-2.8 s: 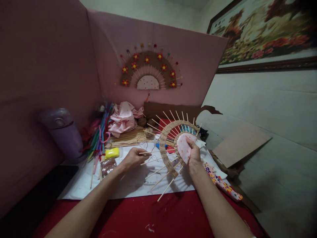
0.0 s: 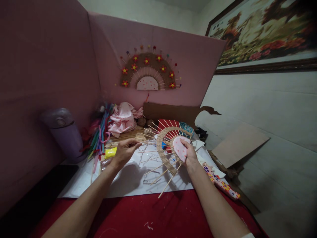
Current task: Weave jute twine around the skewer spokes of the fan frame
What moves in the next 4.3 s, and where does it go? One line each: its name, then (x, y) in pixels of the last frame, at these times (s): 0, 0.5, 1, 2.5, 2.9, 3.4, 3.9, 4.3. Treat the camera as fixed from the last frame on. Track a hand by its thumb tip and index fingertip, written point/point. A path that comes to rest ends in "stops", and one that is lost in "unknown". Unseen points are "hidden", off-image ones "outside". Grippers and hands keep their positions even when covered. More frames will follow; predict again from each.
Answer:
jute twine strand: (142, 143) (143, 145) (142, 145) (147, 149) (151, 155) (151, 154) (153, 154) (152, 157)
left hand: (142, 145)/(140, 145) (142, 146)/(141, 147) (142, 146)/(141, 147) (146, 150)/(145, 152) (151, 156)/(152, 146) (151, 154)/(151, 143) (152, 154)/(152, 147) (152, 153)/(154, 148)

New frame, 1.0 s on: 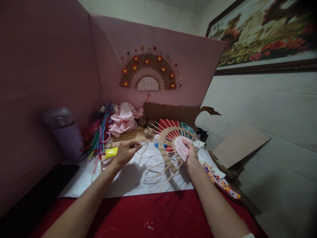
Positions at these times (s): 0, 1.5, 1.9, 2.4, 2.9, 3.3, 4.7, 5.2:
jute twine strand: (143, 145) (147, 149) (152, 155) (151, 154) (153, 154) (153, 157) stops
left hand: (142, 146)/(142, 147) (146, 151)/(146, 152) (152, 156)/(152, 146) (152, 154)/(152, 143) (153, 154)/(153, 147) (152, 153)/(154, 148) stops

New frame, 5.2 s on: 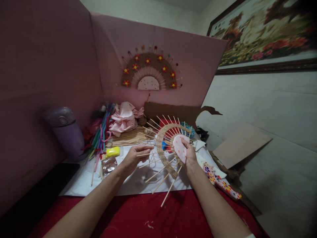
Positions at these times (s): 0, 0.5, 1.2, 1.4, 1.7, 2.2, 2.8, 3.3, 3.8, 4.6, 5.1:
left hand: (152, 151)/(154, 149) (152, 152)/(155, 149) (153, 155)/(155, 154) (153, 156)/(155, 154) (154, 155)/(155, 156) (154, 156)/(155, 156) (155, 156)/(154, 160) (155, 156)/(154, 158) (155, 154)/(156, 152) stops

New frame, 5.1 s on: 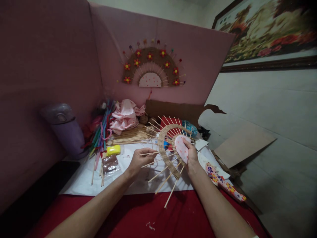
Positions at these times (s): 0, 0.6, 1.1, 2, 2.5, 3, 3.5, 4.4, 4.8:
semicircular skewer fan frame: (175, 147) (180, 145) (181, 144) stops
jute twine strand: (156, 157) (149, 145) (151, 148) (149, 143) (159, 154) (164, 158) (158, 154) (154, 151) (161, 158)
left hand: (159, 156)/(158, 154) (148, 145)/(147, 149) (150, 147)/(149, 150) (147, 145)/(150, 145) (158, 159)/(161, 157) (163, 165)/(165, 162) (157, 156)/(160, 156) (150, 152)/(153, 153) (157, 161)/(160, 163)

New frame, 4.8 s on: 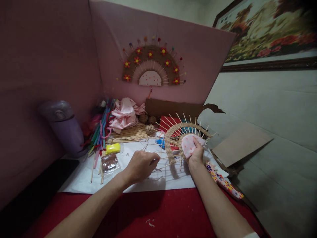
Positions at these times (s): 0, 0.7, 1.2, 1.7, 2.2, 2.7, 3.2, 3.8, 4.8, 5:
jute twine strand: (160, 157) (164, 161) (159, 152) (160, 155) (167, 163) (165, 158) (161, 157) (157, 152) (169, 165) (169, 165)
left hand: (157, 159)/(159, 162) (159, 164)/(164, 166) (155, 155)/(159, 155) (158, 159)/(161, 161) (167, 168)/(169, 175) (162, 163)/(165, 166) (158, 160)/(161, 160) (151, 156)/(157, 153) (167, 170)/(172, 176) (167, 171)/(173, 176)

